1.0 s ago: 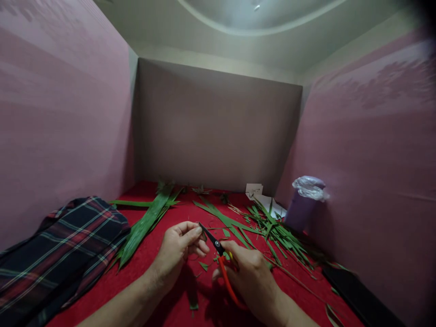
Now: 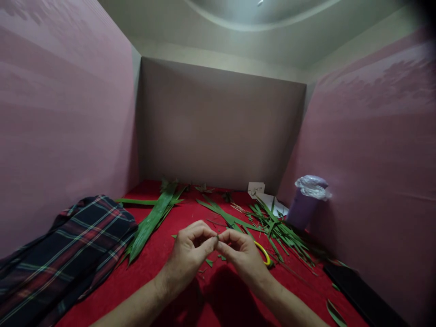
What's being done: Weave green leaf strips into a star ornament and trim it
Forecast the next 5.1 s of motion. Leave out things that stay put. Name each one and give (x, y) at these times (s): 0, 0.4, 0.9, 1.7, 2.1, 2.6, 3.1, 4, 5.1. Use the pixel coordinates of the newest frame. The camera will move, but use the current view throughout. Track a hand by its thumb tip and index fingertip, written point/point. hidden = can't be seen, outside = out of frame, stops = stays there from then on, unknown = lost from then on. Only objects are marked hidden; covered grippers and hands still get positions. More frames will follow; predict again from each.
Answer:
small thin leaf sliver: (217, 237) (216, 227) (214, 239) (215, 243) (215, 243) (214, 243) (213, 244) hidden hidden
left hand: (219, 238)/(219, 245) (187, 211)/(185, 213) (185, 223)/(187, 224) (187, 238)/(187, 244) (189, 237)/(188, 246) (188, 230)/(188, 235) (191, 224)/(189, 232) (195, 226)/(193, 228) (204, 232)/(201, 234)
right hand: (213, 242)/(216, 248) (213, 231)/(219, 238) (211, 240)/(215, 249) (212, 246)/(217, 255) (212, 246)/(216, 256) (212, 247)/(215, 256) (211, 248)/(213, 257) (211, 253)/(213, 267) (208, 256)/(212, 273)

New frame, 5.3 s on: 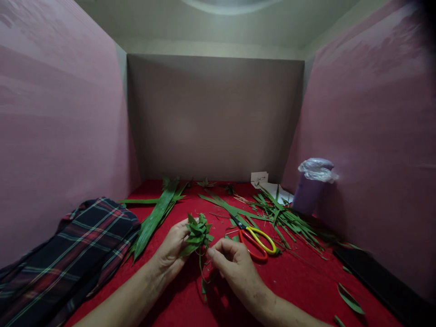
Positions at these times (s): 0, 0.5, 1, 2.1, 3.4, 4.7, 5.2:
woven green leaf star ornament: (198, 233) (199, 233) (200, 236) (206, 236) stops

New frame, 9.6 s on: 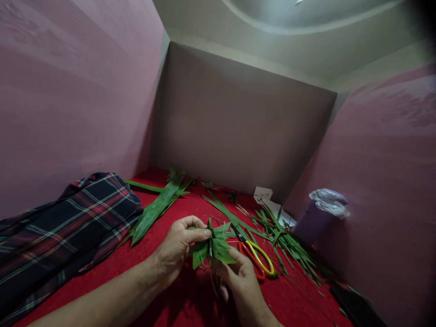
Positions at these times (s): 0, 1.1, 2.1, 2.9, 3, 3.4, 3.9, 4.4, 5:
right hand: (212, 257)/(212, 258) (212, 258)/(212, 261) (212, 258)/(215, 263) (211, 258)/(208, 263) (212, 256)/(211, 265) (213, 257)/(209, 255) (212, 257)/(214, 263) stops

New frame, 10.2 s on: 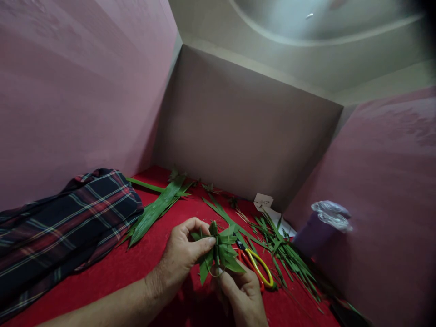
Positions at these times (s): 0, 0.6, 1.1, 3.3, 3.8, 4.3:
left hand: (217, 239)/(209, 238) (218, 239)/(208, 237) (218, 237)/(208, 237) (209, 236)/(204, 241) (209, 239)/(204, 243) (208, 235)/(203, 237)
right hand: (216, 265)/(217, 277) (216, 265)/(217, 279) (217, 263)/(215, 275) (214, 265)/(208, 281) unknown

